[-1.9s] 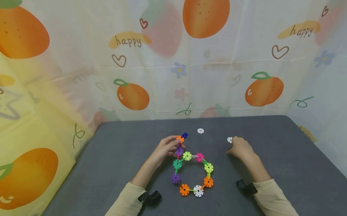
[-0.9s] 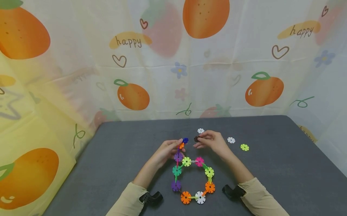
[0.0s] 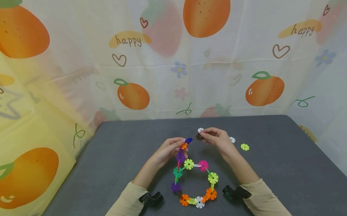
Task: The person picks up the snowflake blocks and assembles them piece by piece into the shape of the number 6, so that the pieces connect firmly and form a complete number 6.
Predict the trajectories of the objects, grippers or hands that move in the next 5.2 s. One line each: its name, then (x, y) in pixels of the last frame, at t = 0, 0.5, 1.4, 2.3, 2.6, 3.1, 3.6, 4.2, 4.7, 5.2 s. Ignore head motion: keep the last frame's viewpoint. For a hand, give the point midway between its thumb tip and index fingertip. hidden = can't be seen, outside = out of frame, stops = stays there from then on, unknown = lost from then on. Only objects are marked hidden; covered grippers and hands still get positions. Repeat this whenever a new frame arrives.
multicolored snowflake block assembly: (189, 164) (189, 164) (192, 169) (186, 166) (185, 167) (185, 169) (185, 169) (186, 172) stops
brown snowflake block: (200, 136) (199, 138) (197, 142) (188, 142) (187, 142) (187, 143) (187, 143) (186, 146) stops
white snowflake block: (232, 140) (232, 140) (232, 140) (229, 141) (228, 142) (201, 141) (196, 142) (194, 143) stops
right hand: (197, 133) (195, 135) (193, 139) (228, 141) (226, 141) (198, 141) (192, 144) (192, 143) (192, 144) (191, 146)

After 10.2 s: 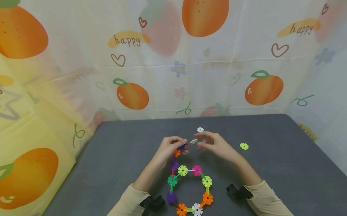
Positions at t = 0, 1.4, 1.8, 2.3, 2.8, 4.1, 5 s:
brown snowflake block: (187, 145) (183, 151) (183, 152) (183, 153) (183, 153) (186, 151) (187, 153)
white snowflake block: (194, 142) (189, 148) (187, 149) (188, 149) (188, 148) (192, 148) (193, 148)
white snowflake block: (201, 130) (200, 130) (202, 135) (205, 143) (202, 157) (202, 146) (205, 146)
left hand: (184, 141) (181, 148) (182, 148) (182, 147) (181, 147) (184, 148) (185, 151)
right hand: (193, 141) (195, 130) (198, 136) (200, 145) (195, 158) (190, 147) (193, 148)

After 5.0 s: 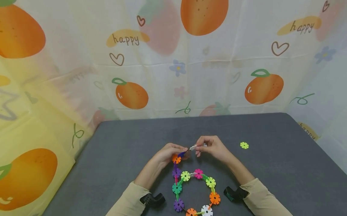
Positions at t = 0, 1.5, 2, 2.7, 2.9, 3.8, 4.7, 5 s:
brown snowflake block: (187, 152) (188, 149) (189, 148) (190, 148) (189, 149) (185, 148) (181, 147) (181, 147)
white snowflake block: (192, 148) (196, 145) (197, 144) (198, 144) (196, 145) (191, 146) (187, 143) (187, 143)
left hand: (185, 151) (184, 147) (184, 146) (185, 147) (185, 147) (184, 144) stops
right hand: (193, 148) (195, 145) (196, 143) (197, 144) (196, 145) (196, 141) (200, 139) (199, 140)

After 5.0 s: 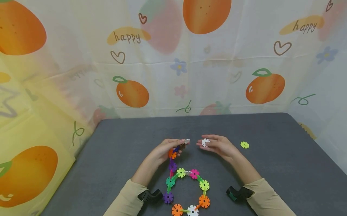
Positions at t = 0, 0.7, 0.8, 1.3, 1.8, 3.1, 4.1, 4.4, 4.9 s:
white snowflake block: (205, 142) (199, 138) (198, 137) (198, 139) (196, 143) (198, 139) (200, 138) (199, 138) (198, 141)

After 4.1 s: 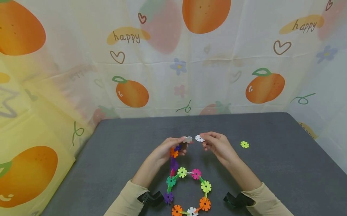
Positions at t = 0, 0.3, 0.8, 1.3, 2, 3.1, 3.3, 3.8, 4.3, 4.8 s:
brown snowflake block: (183, 145) (184, 145) (185, 147) (186, 149) (186, 148) (181, 148) (182, 150) (182, 150) (184, 152) hidden
white snowflake block: (188, 139) (189, 139) (190, 140) (191, 143) (191, 142) (186, 143) (187, 144) (188, 144) (190, 147) (192, 147)
white snowflake block: (200, 138) (198, 138) (198, 140) (198, 143) (197, 140) (202, 139) (200, 136) (198, 140) (196, 144) (197, 144)
left hand: (185, 140) (185, 140) (187, 142) (188, 145) (188, 143) (184, 142) (185, 144) (186, 145) (187, 148) (189, 148)
right hand: (196, 135) (196, 135) (195, 137) (194, 138) (194, 136) (199, 135) (197, 135) (196, 138) (193, 141) (194, 142)

